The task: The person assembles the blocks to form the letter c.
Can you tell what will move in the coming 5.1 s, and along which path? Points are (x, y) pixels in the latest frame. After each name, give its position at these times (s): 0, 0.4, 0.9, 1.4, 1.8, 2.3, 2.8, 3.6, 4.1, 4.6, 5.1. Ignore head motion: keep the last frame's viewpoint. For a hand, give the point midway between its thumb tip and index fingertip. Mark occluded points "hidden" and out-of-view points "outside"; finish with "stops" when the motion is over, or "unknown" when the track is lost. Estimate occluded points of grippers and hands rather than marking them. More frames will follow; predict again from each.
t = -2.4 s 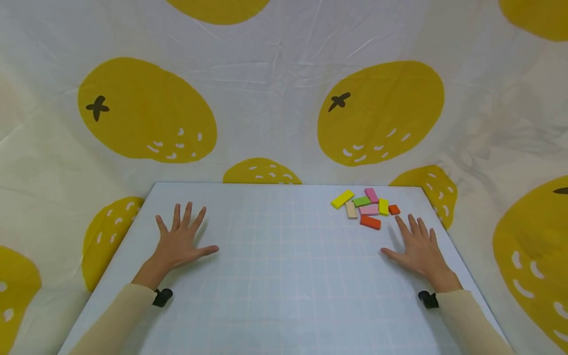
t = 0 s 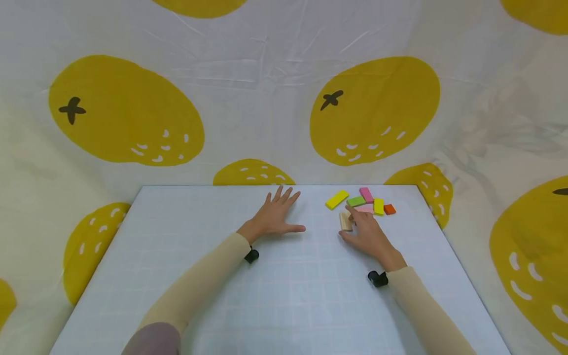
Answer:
long yellow block: (337, 199) (337, 199) (337, 199) (333, 201) (328, 210) (327, 212) (326, 215) (319, 223) (292, 228) (261, 236) (248, 240)
plain wooden block: (345, 221) (345, 222) (345, 221) (342, 223) (342, 225) (343, 226) (343, 227) (344, 228) (331, 232) (312, 237) (302, 242)
left hand: (302, 210) (319, 205) (334, 218) (332, 223) (331, 223) (329, 213) (329, 215) (322, 224) (296, 232) (265, 239) (250, 244)
right hand: (343, 220) (343, 223) (344, 224) (342, 224) (342, 228) (343, 228) (343, 229) (341, 230) (329, 235) (309, 240) (299, 245)

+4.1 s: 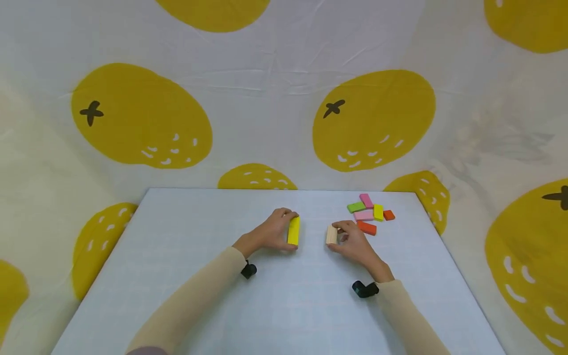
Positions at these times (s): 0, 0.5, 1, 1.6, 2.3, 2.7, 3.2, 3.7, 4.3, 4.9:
long yellow block: (294, 231) (264, 238) (250, 242) (246, 244) (255, 246) (257, 242) stops
plain wooden block: (332, 235) (313, 239) (303, 244) (296, 248) (287, 259) (280, 260) (277, 260) (274, 262) (268, 265) (265, 265)
left hand: (298, 234) (267, 240) (253, 244) (249, 246) (258, 248) (260, 244) (258, 239) stops
right hand: (330, 238) (310, 242) (300, 247) (292, 252) (283, 261) (277, 263) (275, 263) (271, 267) (264, 270) (261, 271)

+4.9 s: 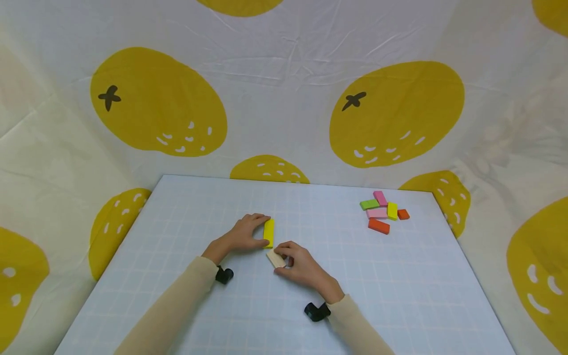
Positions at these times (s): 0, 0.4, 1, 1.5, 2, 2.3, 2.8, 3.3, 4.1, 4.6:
right hand: (272, 265) (271, 265) (269, 264) (269, 265) (269, 265) (269, 266) (289, 250) (332, 235) (373, 229) (377, 228)

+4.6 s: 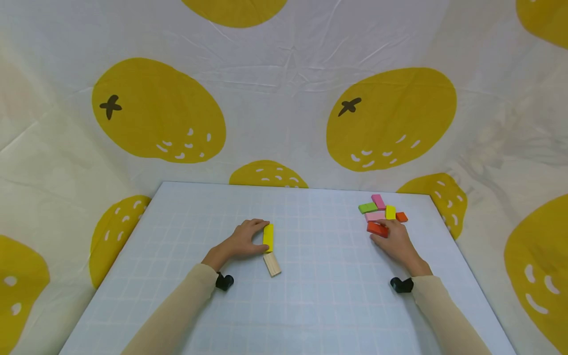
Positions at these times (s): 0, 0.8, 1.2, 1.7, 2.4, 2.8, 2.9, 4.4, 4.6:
long red-orange block: (378, 229) (365, 231) (352, 226) (333, 222) (304, 219) (294, 221) (293, 221) (287, 221) (285, 219)
right hand: (375, 230) (364, 231) (349, 227) (330, 224) (300, 221) (290, 222) (289, 222) (284, 222) (283, 220)

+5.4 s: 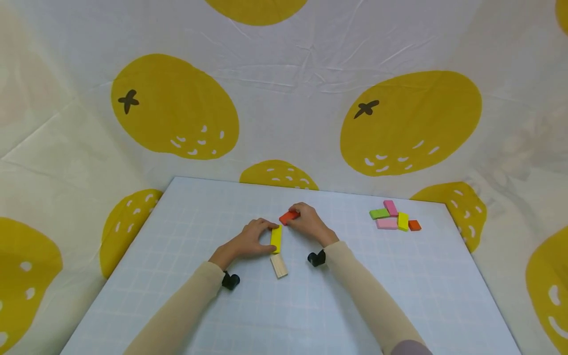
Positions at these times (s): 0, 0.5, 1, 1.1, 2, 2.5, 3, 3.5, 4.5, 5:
left hand: (276, 240) (276, 240) (276, 240) (276, 240) (276, 240) (276, 240) (276, 240) (275, 237) (280, 228) (281, 231)
right hand: (286, 218) (283, 218) (281, 218) (280, 217) (279, 217) (280, 217) (281, 218) (290, 215) (357, 210) (378, 214)

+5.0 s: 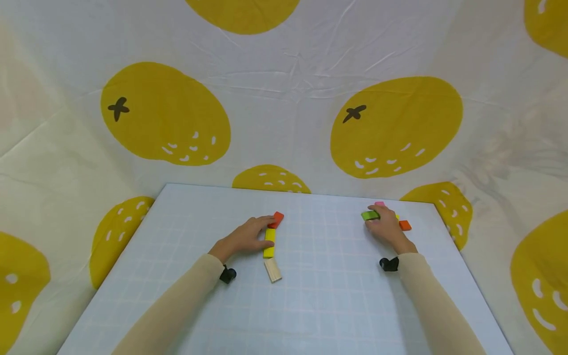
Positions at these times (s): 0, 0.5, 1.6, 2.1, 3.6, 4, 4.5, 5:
green block: (370, 215) (365, 216) (350, 216) (337, 215) (300, 212) (295, 210) stops
right hand: (369, 216) (362, 217) (347, 218) (332, 216) (296, 213) (291, 212) stops

